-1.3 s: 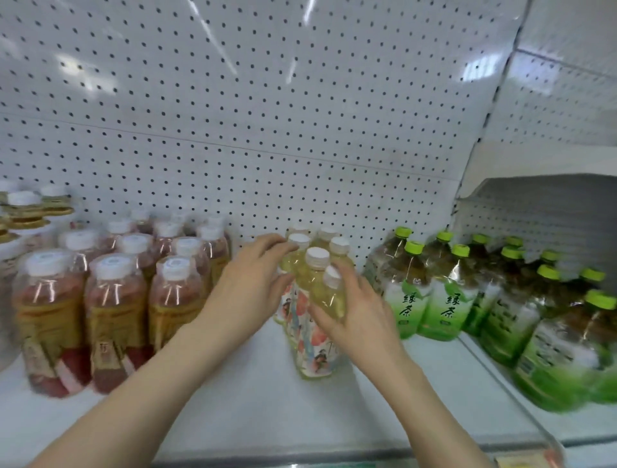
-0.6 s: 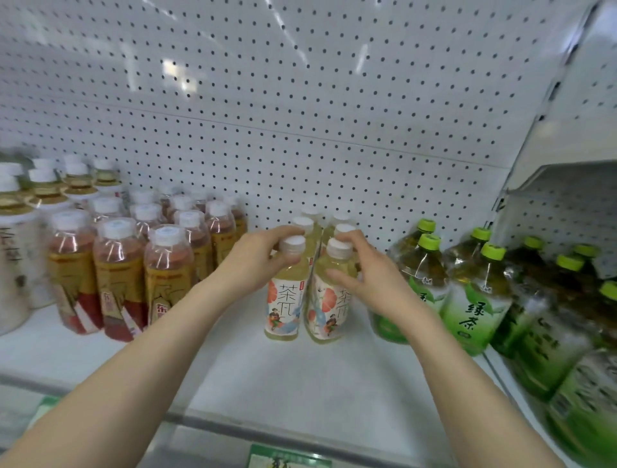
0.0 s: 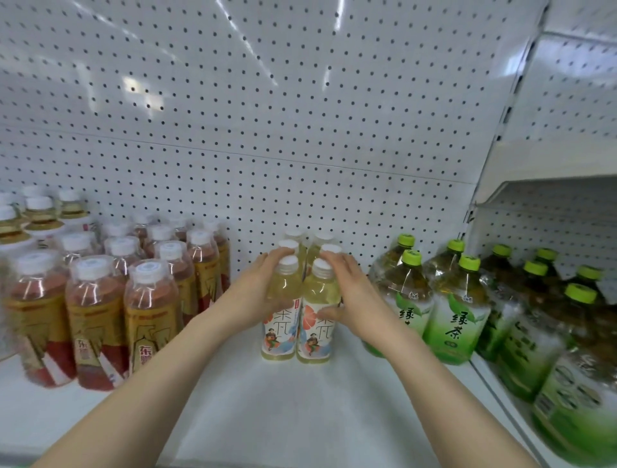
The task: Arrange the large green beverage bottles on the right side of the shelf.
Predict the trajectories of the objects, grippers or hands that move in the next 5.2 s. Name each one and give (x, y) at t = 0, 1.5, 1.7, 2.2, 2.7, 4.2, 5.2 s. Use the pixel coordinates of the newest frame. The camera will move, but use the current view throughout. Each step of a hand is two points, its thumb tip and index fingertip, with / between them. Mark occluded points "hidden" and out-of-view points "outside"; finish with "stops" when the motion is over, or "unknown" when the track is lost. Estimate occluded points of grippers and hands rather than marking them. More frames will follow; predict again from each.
large green tea bottle: (586, 403) (586, 403) (598, 390) (492, 383) (416, 347) (422, 336) (423, 336)
large green tea bottle: hidden outside outside outside (500, 356) (508, 346) (509, 350)
left hand: (293, 302)/(294, 249) (579, 363)/(561, 311) outside/(610, 323) (550, 408)/(511, 321) (446, 353)/(421, 288) (471, 349)/(425, 278) (435, 360)/(431, 301)
right hand: (315, 313)/(320, 252) outside outside outside (503, 291)/(489, 298) (602, 315)/outside (496, 333)/(494, 299)

